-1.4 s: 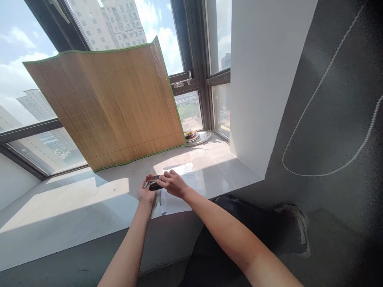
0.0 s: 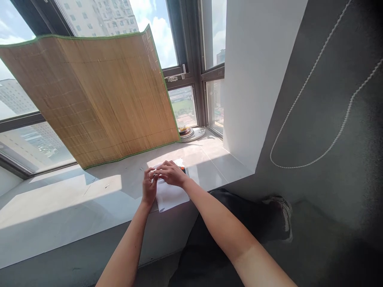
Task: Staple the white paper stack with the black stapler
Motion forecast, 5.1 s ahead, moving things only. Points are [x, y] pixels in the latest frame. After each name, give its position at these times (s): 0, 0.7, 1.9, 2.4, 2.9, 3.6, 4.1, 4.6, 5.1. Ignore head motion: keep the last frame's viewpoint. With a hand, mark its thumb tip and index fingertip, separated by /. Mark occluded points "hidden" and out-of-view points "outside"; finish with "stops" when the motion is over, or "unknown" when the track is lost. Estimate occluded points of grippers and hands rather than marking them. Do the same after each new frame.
black stapler: [178, 171] [178, 171] [178, 171] [170, 172] [170, 173] [170, 172] [170, 173] [176, 167] [168, 177]
left hand: [158, 173]/[154, 170] [143, 174]/[150, 178] [142, 175]/[146, 171] [150, 173]/[151, 173] [159, 174]/[162, 169] [164, 177]/[165, 176] [164, 177]/[166, 176] [162, 176]/[164, 175] [165, 177]/[162, 175]
right hand: [159, 176]/[153, 174] [198, 155]/[194, 153] [194, 162]/[192, 161] [170, 171]/[169, 166] [174, 175]/[171, 172] [174, 175]/[172, 172] [174, 175]/[172, 172] [178, 170]/[173, 165] [171, 178]/[164, 176]

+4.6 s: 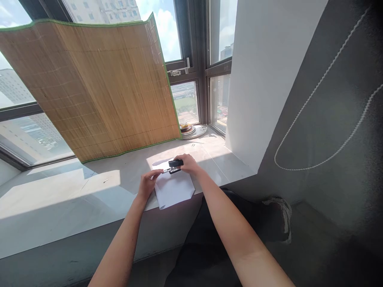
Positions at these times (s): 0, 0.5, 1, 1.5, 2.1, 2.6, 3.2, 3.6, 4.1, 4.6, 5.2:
black stapler: [176, 165] [168, 175] [191, 155] [189, 161] [183, 162] [184, 162] [182, 163] [185, 162] [192, 157] [177, 160] [192, 157]
white paper stack: [174, 184] [174, 184] [174, 184] [173, 182] [173, 183] [175, 184] [175, 184] [175, 184] [175, 184] [174, 184] [198, 172]
left hand: [161, 173]/[164, 173] [165, 175]/[162, 173] [158, 172]/[159, 171] [161, 175]/[161, 174] [169, 180]/[174, 174] [174, 181]/[180, 173] [174, 181]/[180, 173] [174, 182]/[180, 173] [173, 182]/[180, 174] [154, 170]/[159, 171] [151, 171]/[154, 174]
right hand: [178, 168]/[173, 163] [171, 176]/[164, 173] [193, 158]/[187, 152] [188, 165]/[184, 159] [179, 165]/[176, 162] [180, 164]/[175, 161] [179, 165]/[174, 164] [180, 168]/[178, 170] [193, 160]/[186, 155] [176, 164]/[177, 161] [194, 164]/[194, 159]

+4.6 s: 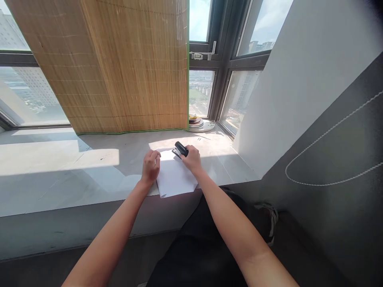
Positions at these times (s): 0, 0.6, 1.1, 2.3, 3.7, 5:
black stapler: [181, 150] [197, 151] [202, 156] [137, 170] [193, 148] [180, 160]
white paper stack: [177, 174] [201, 166] [206, 168] [140, 184] [178, 169] [179, 171]
left hand: [158, 156]/[163, 158] [155, 156]/[157, 160] [156, 158]/[158, 161] [113, 167]/[114, 165] [161, 163]/[164, 161] [156, 155]/[160, 156]
right hand: [181, 154]/[183, 152] [198, 157]/[200, 153] [204, 142]/[204, 136] [132, 157]/[129, 153] [193, 153]/[192, 145] [192, 154]/[194, 160]

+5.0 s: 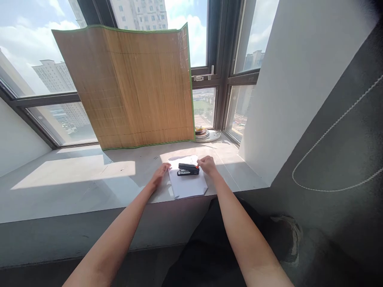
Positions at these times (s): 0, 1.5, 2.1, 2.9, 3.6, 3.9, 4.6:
black stapler: [188, 169] [166, 173] [183, 167] [187, 169] stops
left hand: [167, 166]/[171, 166] [154, 171]/[157, 164] [156, 168]/[155, 170] [155, 164]/[163, 163] [152, 164]/[153, 167] [156, 162]/[155, 158] [158, 169]/[160, 164]
right hand: [199, 163]/[201, 169] [172, 174]/[165, 176] [182, 167]/[186, 164] [167, 172]/[165, 171] [209, 159]/[207, 157] [209, 159]/[208, 155] [203, 163]/[198, 162]

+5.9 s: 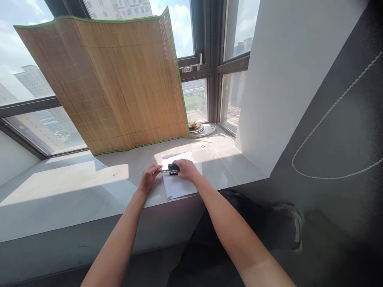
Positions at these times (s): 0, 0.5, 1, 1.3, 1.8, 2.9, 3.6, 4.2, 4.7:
black stapler: [174, 169] [172, 169] [172, 169] [172, 169] [175, 168] [174, 168] [199, 158] [196, 159] [193, 159]
left hand: [161, 169]/[163, 168] [163, 172]/[165, 171] [163, 171]/[165, 170] [163, 171]/[165, 170] [163, 171]/[168, 169] [165, 173]/[159, 168] [186, 169]/[185, 163] [188, 176]/[194, 171] [190, 176]/[195, 170]
right hand: [178, 172]/[174, 168] [177, 172]/[172, 168] [176, 172]/[172, 167] [175, 172]/[171, 167] [177, 170]/[173, 166] [174, 169]/[170, 165] [200, 161]/[195, 156] [192, 160]/[189, 157] [191, 161]/[186, 160]

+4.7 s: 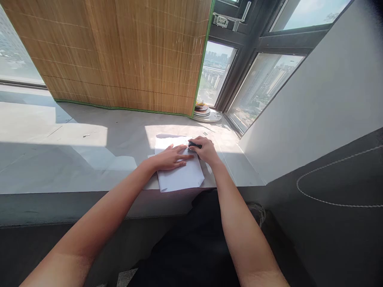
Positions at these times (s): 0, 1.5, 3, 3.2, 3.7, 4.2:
black stapler: [195, 145] [196, 147] [187, 145] [204, 145] [206, 150] [206, 150]
white paper stack: [179, 167] [179, 167] [192, 163] [209, 161] stops
right hand: [191, 147]/[186, 143] [191, 151]/[188, 153] [184, 152]/[183, 147] [200, 151]/[200, 146] [206, 143]/[208, 144] [193, 141]/[191, 134]

